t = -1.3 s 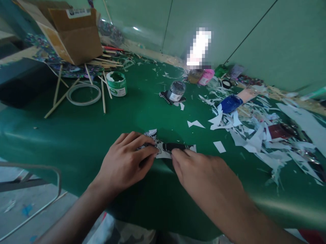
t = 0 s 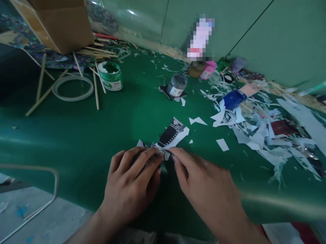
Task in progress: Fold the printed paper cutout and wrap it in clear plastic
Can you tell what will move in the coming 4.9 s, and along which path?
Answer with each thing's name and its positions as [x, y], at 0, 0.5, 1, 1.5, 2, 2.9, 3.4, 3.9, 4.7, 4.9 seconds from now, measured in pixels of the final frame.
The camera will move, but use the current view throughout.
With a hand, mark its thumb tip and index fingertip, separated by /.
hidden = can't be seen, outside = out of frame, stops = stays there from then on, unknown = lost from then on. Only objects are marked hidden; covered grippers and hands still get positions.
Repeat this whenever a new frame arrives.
black-and-white printed paper cutout: [162, 142] [162, 142] [162, 143] [161, 145] [170, 149] [171, 156] [181, 141] [194, 103] [178, 107] [174, 111]
green craft knife: [166, 151] [166, 151] hidden hidden hidden [204, 154] [197, 145] [200, 121] [189, 120] [186, 125]
left hand: [158, 166]/[162, 157] [158, 167]/[163, 157] [159, 167]/[164, 157] [158, 167]/[164, 157] [155, 168]/[161, 159] [152, 171]/[160, 161] [153, 129]/[163, 135] [180, 109]/[170, 91] unknown
right hand: [181, 159]/[172, 151] [179, 161]/[171, 152] [183, 166]/[172, 153] [191, 172]/[178, 157] [186, 168]/[181, 156] [199, 157]/[197, 150] [188, 149]/[182, 143] [196, 124]/[189, 118] [187, 126]/[190, 119] [185, 127]/[186, 121]

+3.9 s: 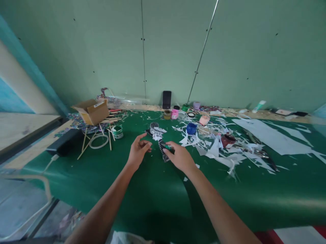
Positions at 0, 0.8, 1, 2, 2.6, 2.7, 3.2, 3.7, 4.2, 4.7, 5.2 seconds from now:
black-and-white printed paper cutout: [159, 139] [156, 142] [153, 144] [146, 134] [144, 125] [144, 125] [144, 129] [151, 127] [151, 125] [153, 128] [153, 129]
small grey paint jar: [154, 127] [154, 127] [154, 127] [154, 127] [154, 127] [154, 127] [157, 126] [171, 118] [171, 119] [162, 127] [161, 125]
right hand: [164, 149]/[163, 147] [165, 151]/[167, 147] [162, 153]/[164, 149] [167, 147]/[164, 142] [169, 149]/[167, 142] [166, 146]/[164, 139] [155, 127]/[159, 115] [166, 119]/[176, 110] [166, 119]/[175, 111] [159, 124]/[165, 116] [160, 120]/[166, 116]

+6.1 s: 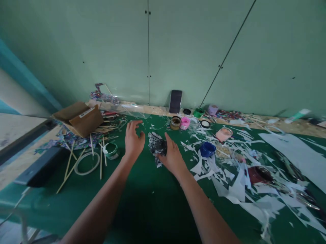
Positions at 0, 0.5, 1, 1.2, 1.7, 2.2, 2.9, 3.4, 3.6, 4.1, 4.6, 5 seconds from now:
green craft knife: hidden hidden hidden hidden hidden hidden hidden hidden hidden hidden [170, 181] [157, 177]
large clear plastic sheet: [127, 108] [130, 114] [118, 88] [107, 72] hidden hidden outside outside outside [120, 238] [119, 236] [117, 234]
left hand: [140, 132]/[141, 121] [131, 114]/[129, 111] [86, 59]/[92, 55] [30, 15]/[43, 6] unknown
right hand: [157, 153]/[164, 133] [157, 148]/[164, 131] [159, 148]/[164, 132] [154, 152]/[155, 140] [152, 146]/[138, 148] [223, 218]/[192, 175] outside/[200, 232] outside outside [193, 197]/[193, 186] [171, 192]/[176, 182] [155, 189]/[160, 178]

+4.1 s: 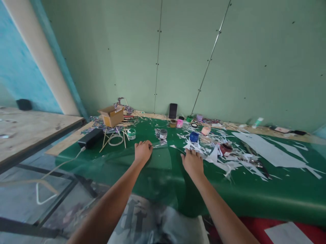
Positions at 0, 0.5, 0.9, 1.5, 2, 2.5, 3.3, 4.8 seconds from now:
green craft knife: hidden [170, 146] [161, 145] [162, 147] [161, 147] [160, 148] [161, 149] [168, 163]
large clear plastic sheet: [138, 180] [136, 180] [135, 179] [135, 182] [135, 183] [135, 182] [135, 181] [132, 185]
right hand: [183, 154]/[184, 151] [170, 151]/[173, 149] [160, 151]/[163, 147] [160, 151]/[163, 148] [158, 153]/[162, 149] [158, 154]/[161, 150] [160, 156]/[163, 152] [172, 172]/[171, 168]

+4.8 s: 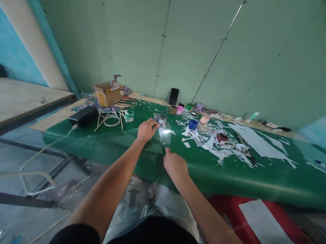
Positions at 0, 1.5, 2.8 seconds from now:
green craft knife: [165, 147] [175, 169] [186, 144]
large clear plastic sheet: [127, 166] [127, 172] [124, 176]
left hand: [159, 126]/[157, 123] [154, 120]/[153, 122] [155, 121]/[153, 119]
right hand: [168, 156]/[167, 152] [180, 178]/[178, 172] [179, 145]/[178, 150]

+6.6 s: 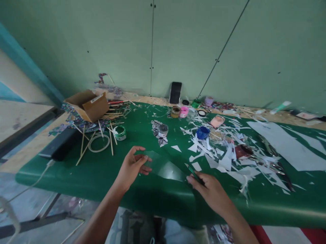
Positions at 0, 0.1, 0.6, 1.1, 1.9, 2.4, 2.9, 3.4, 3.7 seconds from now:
green craft knife: [195, 174] [189, 166] hidden hidden hidden [188, 150] stops
small grey paint jar: [163, 131] [163, 131] [163, 131] [174, 125] [169, 127] [164, 129] stops
clear plastic strip: [166, 167] [161, 163] [164, 154] [171, 155] [171, 155] [156, 152] [157, 159] [169, 155] [173, 155]
small white folded paper piece: hidden hidden hidden [162, 135] [156, 127] [147, 137] [136, 148] [142, 153] [149, 134]
left hand: [149, 155]/[145, 151] [148, 159]/[147, 154] [149, 155]/[155, 153] [158, 140]/[158, 138] [160, 130]/[156, 125] [150, 157]/[151, 159] [136, 148]/[131, 150] [144, 151]/[142, 150] [151, 133]/[150, 132]
right hand: [187, 175]/[191, 186] [186, 167]/[188, 173] [169, 136]/[175, 126] [169, 127]/[181, 116] [164, 130]/[172, 118] [166, 162]/[162, 155] [178, 168]/[175, 166] [184, 177]/[178, 171] [188, 170]/[186, 166]

